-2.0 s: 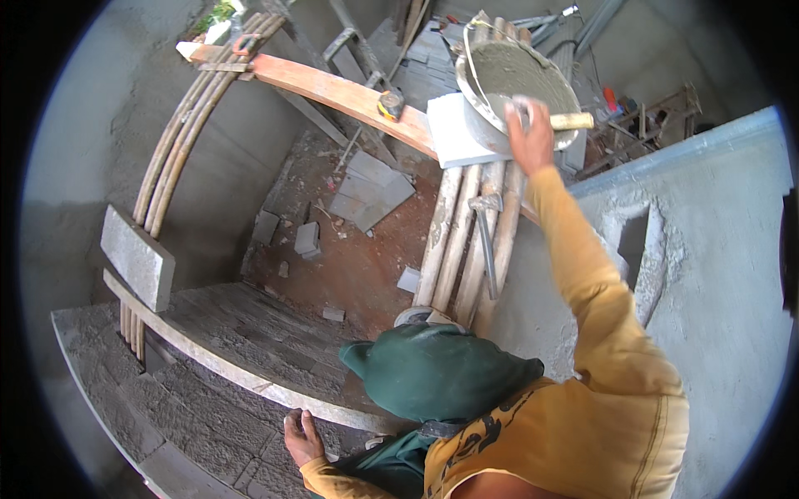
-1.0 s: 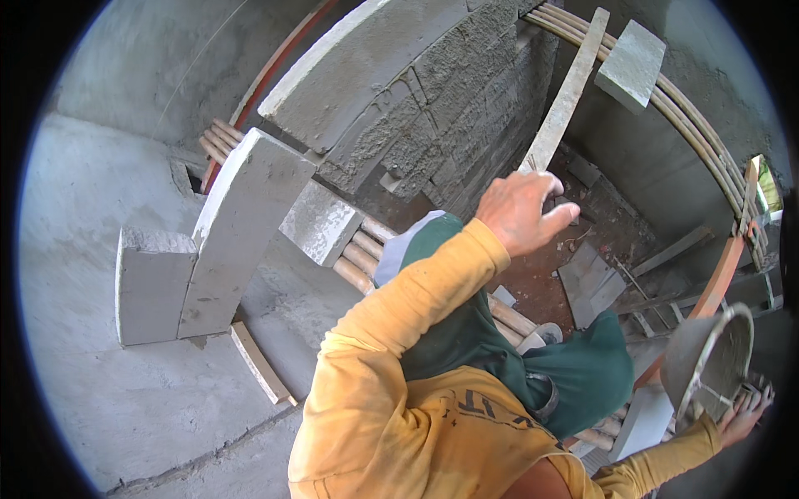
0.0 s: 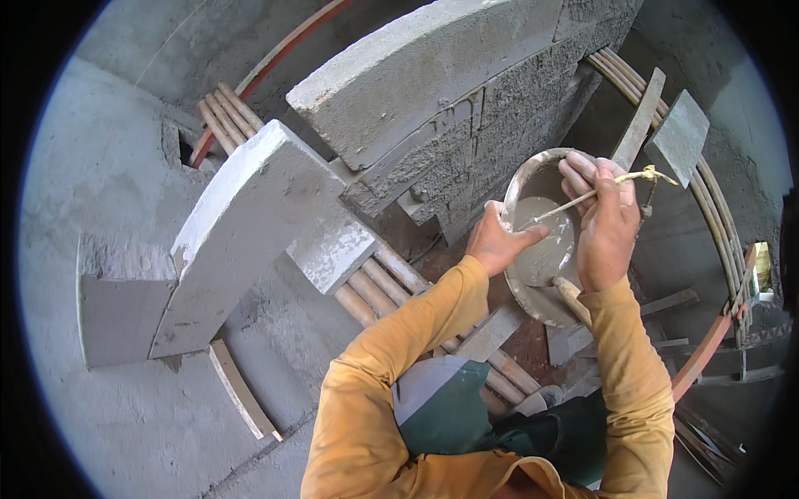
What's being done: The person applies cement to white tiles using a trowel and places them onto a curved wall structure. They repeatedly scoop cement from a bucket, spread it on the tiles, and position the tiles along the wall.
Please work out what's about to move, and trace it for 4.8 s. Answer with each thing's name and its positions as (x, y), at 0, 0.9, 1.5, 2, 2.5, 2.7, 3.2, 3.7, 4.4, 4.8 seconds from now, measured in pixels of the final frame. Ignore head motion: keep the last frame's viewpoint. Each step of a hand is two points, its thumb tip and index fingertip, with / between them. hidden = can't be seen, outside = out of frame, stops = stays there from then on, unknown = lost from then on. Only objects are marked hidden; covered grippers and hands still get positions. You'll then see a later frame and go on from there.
cement bucket with wire handle: (552, 237) (589, 251) (615, 261) (611, 261) (596, 255) (597, 258) (617, 233) (602, 263) (610, 255) (604, 239)
wooden-handled trowel: (564, 287) (549, 287) (662, 222) (635, 254) (603, 264) (595, 245) (591, 252) (587, 257) (641, 231) (570, 245)
left hand: (546, 234)/(508, 212) (560, 217)/(542, 214) (629, 211)/(604, 202) (617, 207)/(593, 200) (588, 193)/(568, 188) (590, 196)/(571, 190) (594, 159)/(575, 173) (606, 202)/(586, 194) (620, 200)/(596, 185) (613, 164)/(585, 151)
right hand: (610, 171)/(594, 158) (568, 316)/(580, 303) (677, 261)/(662, 228) (639, 299)/(637, 295) (613, 307)/(614, 288) (598, 289)/(596, 271) (581, 291)/(590, 287) (596, 306)/(594, 278) (641, 279)/(644, 258) (577, 288)/(578, 270)

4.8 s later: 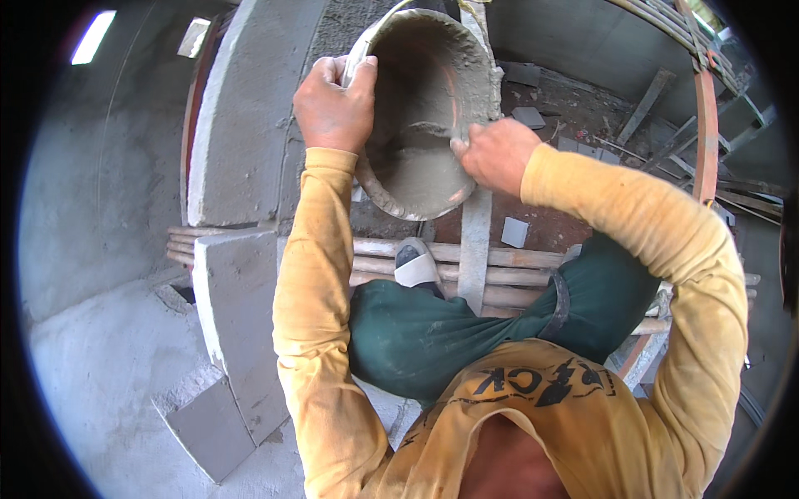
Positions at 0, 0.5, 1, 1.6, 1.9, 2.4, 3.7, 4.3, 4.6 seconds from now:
cement bucket with wire handle: (421, 115) (361, 145) (372, 169) (381, 185) (380, 182) (382, 178) (381, 177) (374, 158) (383, 141)
wooden-handled trowel: (437, 133) (392, 168) (247, 115) (279, 111) (281, 91) (240, 166) (223, 80) (414, 81) (407, 91)
left hand: (372, 57)/(351, 71) (292, 137)/(296, 159) (328, 169)/(333, 184) (347, 184)/(346, 186) (346, 183)/(345, 184) (350, 178)/(348, 180) (349, 179)/(348, 183) (329, 151)/(330, 161) (352, 93)/(337, 107)
right hand: (475, 160)/(468, 144) (455, 182)/(451, 166) (281, 91)/(285, 71) (311, 83)/(278, 85) (324, 77)/(293, 68) (287, 143)/(247, 136) (265, 58)/(239, 50) (462, 122)/(469, 101) (434, 114)/(436, 108)

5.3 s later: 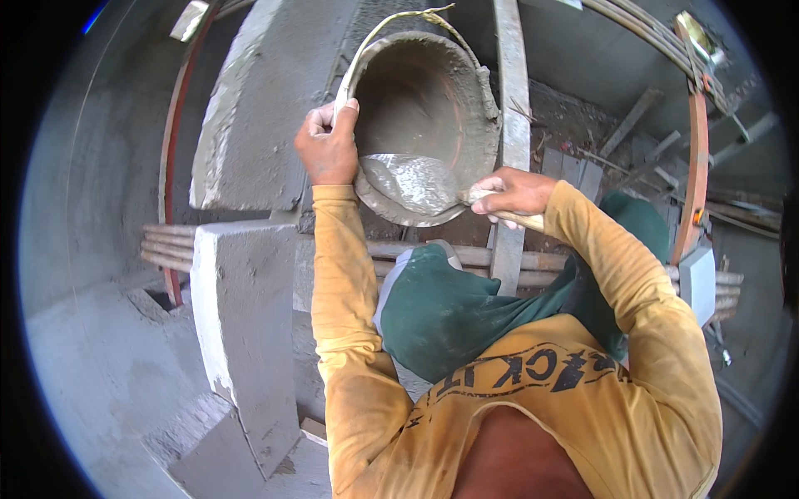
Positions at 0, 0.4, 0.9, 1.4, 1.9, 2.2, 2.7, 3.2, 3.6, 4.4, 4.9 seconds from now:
cement bucket with wire handle: (422, 128) (431, 178) (433, 187) (393, 155) (427, 150) (431, 115) (453, 106) (446, 103) (464, 111) (429, 145) (434, 202)
wooden-handled trowel: (434, 188) (347, 147) (257, 276) (303, 276) (450, 101) (439, 161) (465, 63) (454, 146) (475, 80) (428, 152) (230, 273)
left hand: (352, 101)/(348, 113) (365, 152)/(364, 164) (381, 165)/(361, 161) (374, 171)/(364, 172) (353, 134)/(353, 144) (345, 88)/(342, 98) (378, 61)/(367, 68) (376, 52)/(362, 61) (430, 33)/(402, 46) (362, 132)/(361, 147) (389, 164)/(384, 172)
right hand: (476, 210)/(479, 214) (430, 153)/(429, 137) (315, 229)/(261, 244) (357, 225)/(309, 237) (477, 137)/(480, 123) (482, 166)/(473, 149) (506, 121)/(493, 93) (500, 152)/(485, 125) (500, 114)/(501, 99) (502, 170)/(492, 168) (311, 251)/(262, 243)

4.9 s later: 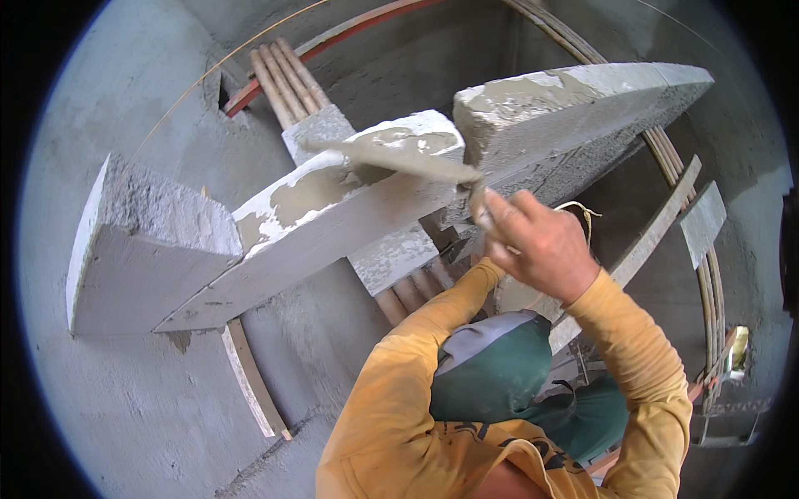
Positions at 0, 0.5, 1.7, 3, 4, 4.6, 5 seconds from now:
cement bucket with wire handle: (531, 289) (530, 278) (567, 269) (645, 261) (659, 284) (660, 290) (608, 225)
wooden-handled trowel: (422, 168) (421, 162) (629, 284) (641, 262) (656, 261) (614, 307) (628, 287)
left hand: (535, 237)/(523, 237) (531, 239)/(519, 239) (555, 218)/(545, 217) (659, 189)/(649, 187) (698, 243)/(683, 226) (689, 236)/(678, 228) (591, 162)/(578, 166)
right hand: (504, 241)/(491, 193) (515, 213)/(490, 172) (634, 343)/(641, 320) (629, 314)/(637, 286) (638, 291)/(648, 283) (612, 335)/(599, 319) (645, 340)/(631, 314)

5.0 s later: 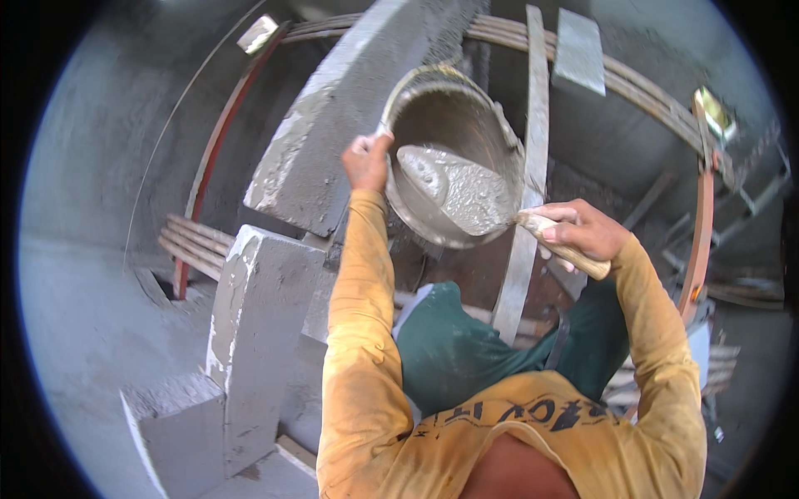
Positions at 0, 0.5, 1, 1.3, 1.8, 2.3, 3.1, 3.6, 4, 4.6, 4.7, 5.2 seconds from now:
cement bucket with wire handle: (452, 158) (447, 235) (454, 235) (450, 242) (447, 237) (421, 236) (490, 119) (497, 131) (508, 149) (492, 160) (487, 162) (507, 156)
wooden-handled trowel: (484, 203) (326, 119) (351, 96) (312, 179) (359, 80) (452, 98) (493, 156) (510, 171) (572, 124) (533, 154) (527, 161) (527, 200)
left hand: (388, 133)/(384, 144) (423, 206)/(416, 205) (438, 214)/(432, 213) (437, 214)/(430, 211) (439, 218)/(431, 214) (441, 214)/(428, 201) (417, 69)/(403, 81) (435, 73)/(418, 88) (492, 96)/(459, 91) (494, 100)/(470, 98) (500, 104)/(478, 99) (515, 103)/(491, 102)
right hand: (543, 231)/(517, 218) (391, 169)/(365, 134) (429, 146)/(386, 111) (411, 191)/(360, 180) (440, 102)/(403, 86) (509, 148)/(486, 119) (520, 198)/(510, 180) (554, 212)/(551, 199) (586, 160)/(578, 134) (557, 194)/(556, 184) (547, 202)/(547, 194) (542, 234)/(542, 232)

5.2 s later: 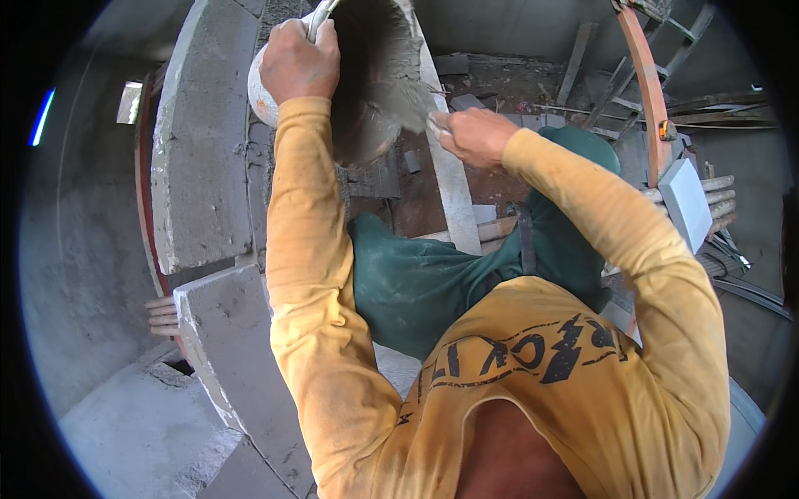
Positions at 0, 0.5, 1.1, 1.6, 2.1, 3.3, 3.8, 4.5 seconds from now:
cement bucket with wire handle: (356, 77) (321, 67) (324, 80) (300, 83) (334, 146) (314, 204) (316, 206) (317, 211)
wooden-handled trowel: (409, 107) (345, 98) (329, 141) (348, 118) (252, 157) (256, 449) (242, 433) (252, 439)
left hand: (333, 22)/(309, 38) (232, 83)/(236, 107) (236, 105)/(238, 134) (225, 128)/(235, 150) (274, 156)/(284, 172) (305, 215)/(312, 232) stops
right hand: (442, 134)/(446, 131) (423, 101)/(397, 100) (346, 165)/(338, 148) (371, 133)/(365, 139) (330, 161)/(310, 142) (326, 478)/(300, 457) (293, 466)/(284, 431) (320, 482)/(284, 444)

